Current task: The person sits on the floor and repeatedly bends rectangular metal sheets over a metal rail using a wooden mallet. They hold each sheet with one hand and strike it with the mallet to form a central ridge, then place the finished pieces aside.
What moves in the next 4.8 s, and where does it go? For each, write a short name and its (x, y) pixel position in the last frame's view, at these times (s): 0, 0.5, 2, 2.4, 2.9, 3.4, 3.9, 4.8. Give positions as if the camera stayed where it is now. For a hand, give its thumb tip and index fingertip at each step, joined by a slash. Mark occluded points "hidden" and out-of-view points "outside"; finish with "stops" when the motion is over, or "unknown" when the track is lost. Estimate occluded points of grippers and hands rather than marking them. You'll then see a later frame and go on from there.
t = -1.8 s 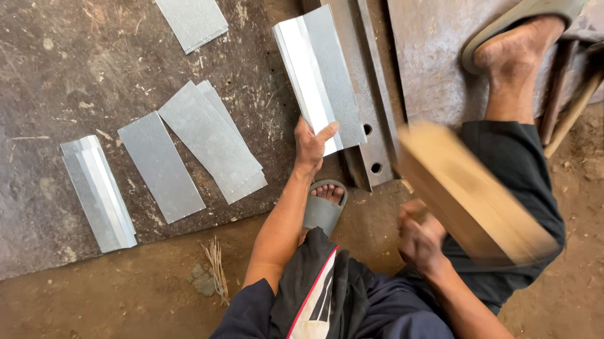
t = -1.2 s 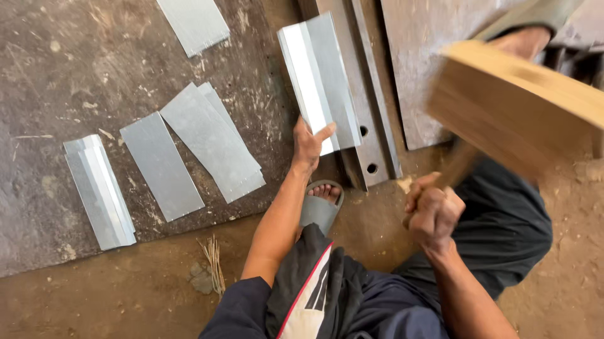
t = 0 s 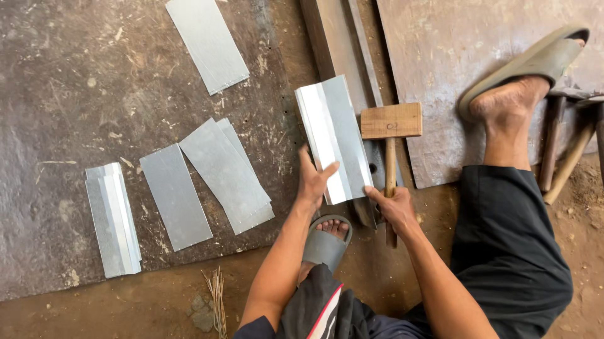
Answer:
wooden mallet: (391, 132) (394, 123) (457, 159) (417, 144) (552, 94) (364, 82) (428, 40) (404, 173)
left hand: (338, 161)/(312, 137) (347, 147)/(326, 100) (345, 147)/(327, 102) (345, 148)/(328, 101) (345, 147)/(329, 101) (345, 146)/(329, 100) (346, 143)/(330, 96) (345, 149)/(329, 105)
right hand: (367, 188)/(380, 205) (388, 175)/(389, 197) (410, 212)/(406, 221) (420, 216)/(414, 237) (442, 180)/(422, 191) (397, 150)/(394, 173) (411, 130)/(404, 153) (413, 246)/(409, 264)

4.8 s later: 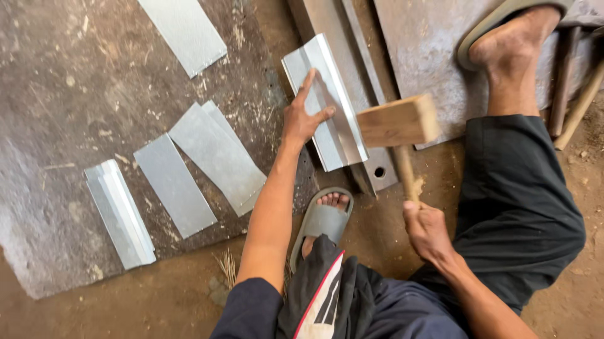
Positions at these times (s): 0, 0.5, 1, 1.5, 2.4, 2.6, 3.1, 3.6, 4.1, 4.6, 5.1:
wooden mallet: (398, 132) (409, 150) (552, 88) (413, 42) (430, 103) (449, 131) (444, 124) (436, 132) (432, 129) (425, 131) (431, 130)
ridged metal sheet: (325, 104) (322, 103) (323, 101) (322, 100) (324, 103) (326, 105) (324, 110) (123, 195) (75, 243) (92, 224) (114, 213)
left hand: (335, 114)/(312, 69) (336, 114)/(312, 69) (335, 115)/(310, 70) (334, 112)/(311, 66) (334, 111)/(311, 70) (335, 111)/(310, 68) (312, 106)/(316, 111) (116, 185)/(111, 191) (71, 234)/(68, 239) (115, 216)/(77, 223) (139, 212)/(106, 221)
right hand: (413, 206)/(410, 224) (425, 214)/(422, 236) (446, 176)/(429, 187) (406, 131)/(398, 155) (409, 175)/(412, 198) (424, 200)/(422, 225) (434, 191)/(431, 216) (438, 183)/(432, 205) (436, 179)/(431, 204) (435, 178)/(429, 204) (431, 185)/(425, 207)

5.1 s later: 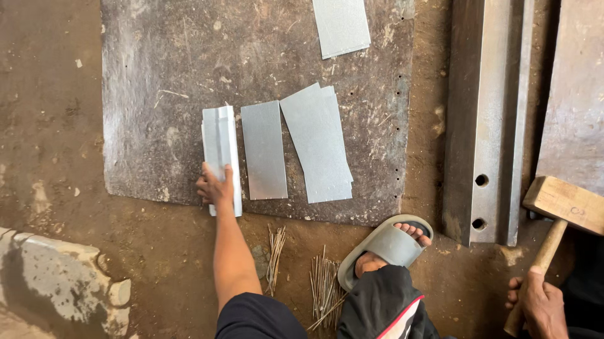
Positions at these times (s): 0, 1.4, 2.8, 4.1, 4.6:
wooden mallet: (564, 212) (598, 225) (598, 225) outside (537, 217)
bunch of flat metal sheets: (318, 143) (529, 151) (479, 143) (471, 123) (470, 117)
left hand: (229, 165)/(200, 161) (520, 189)/(520, 174) (476, 182)/(468, 162) (472, 150)/(465, 137) (471, 150)/(465, 135)
right hand: (533, 269)/(513, 288) (524, 194)/(537, 189) (500, 219)/(529, 190) (557, 293)/(537, 306) (522, 296)/(514, 308)

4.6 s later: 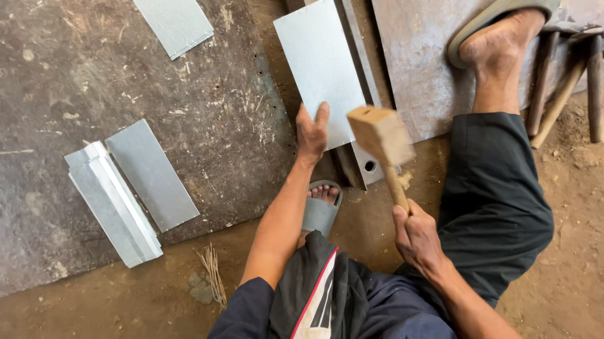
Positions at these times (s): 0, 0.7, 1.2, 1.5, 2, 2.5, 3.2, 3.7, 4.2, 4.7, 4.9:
wooden mallet: (382, 144) (388, 164) (412, 101) (399, 90) (399, 80) (385, 53) outside (348, 55) (355, 105) (387, 164) (432, 102)
bunch of flat metal sheets: (321, 75) (321, 78) (330, 93) (332, 95) stops
left hand: (325, 104)/(320, 93) (326, 104)/(323, 97) (331, 121)/(328, 112) (331, 123)/(330, 113) (306, 66)/(313, 64) stops
right hand: (397, 210)/(397, 221) (394, 209)/(396, 213) (380, 171)/(396, 190) (356, 160)/(370, 180) (375, 149)/(380, 169) (393, 125)/(399, 152) (382, 101)/(384, 121) (377, 140)/(388, 153) (391, 173)/(395, 180) (408, 201)/(409, 198) (425, 173)/(415, 197)

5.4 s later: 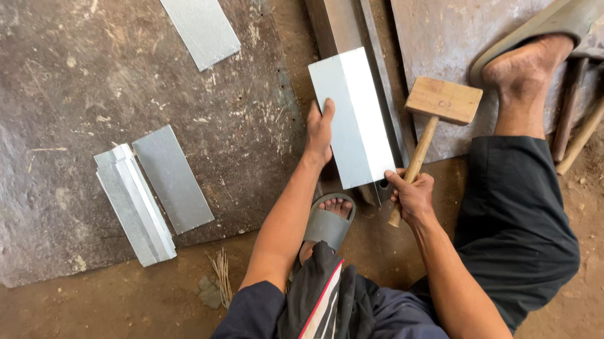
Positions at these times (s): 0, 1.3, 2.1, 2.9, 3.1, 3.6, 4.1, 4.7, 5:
wooden mallet: (440, 109) (418, 157) (423, 207) (399, 175) (382, 173) (385, 173) (411, 78) (406, 39) (371, 2)
bunch of flat metal sheets: (352, 118) (350, 100) stops
left hand: (330, 105)/(333, 102) (343, 117)/(348, 117) (346, 115)/(349, 122) (344, 116)/(345, 114) (344, 117)/(347, 117) (323, 62)/(335, 67) (322, 66)/(336, 73) (322, 66)/(336, 73) (323, 64)/(336, 78)
right hand: (386, 172)/(391, 175) (432, 214)/(437, 235) (418, 237)/(416, 246) (416, 236)/(417, 246) (407, 233)/(418, 249) (405, 228)/(409, 242) (427, 139)/(433, 163) (415, 132)/(408, 149) (376, 94)/(381, 114)

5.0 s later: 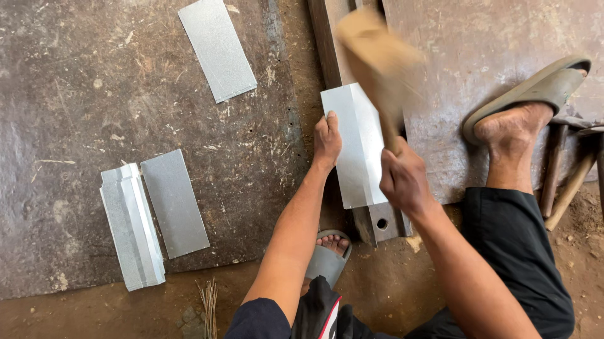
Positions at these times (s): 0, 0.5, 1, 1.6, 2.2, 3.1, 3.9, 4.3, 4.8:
wooden mallet: (380, 68) (386, 85) (377, 124) (419, 166) (437, 240) (455, 185) (453, 184) (404, 215) (447, 261)
bunch of flat metal sheets: (357, 146) (358, 148) (356, 147) (357, 145) (354, 145) (368, 183) (339, 154) stops
left hand: (331, 110)/(342, 123) (332, 113)/(343, 119) (332, 114)/(341, 118) (332, 115)/(339, 122) (332, 115)/(339, 127) (360, 180)/(355, 169) (340, 163)/(324, 169) stops
right hand: (380, 144)/(384, 162) (396, 165)/(398, 182) (395, 200)/(399, 215) (407, 226)/(405, 235) (414, 263)/(413, 269) (395, 205)/(389, 202) (432, 234)/(434, 240) (418, 278)/(416, 303) (421, 295)/(417, 303)

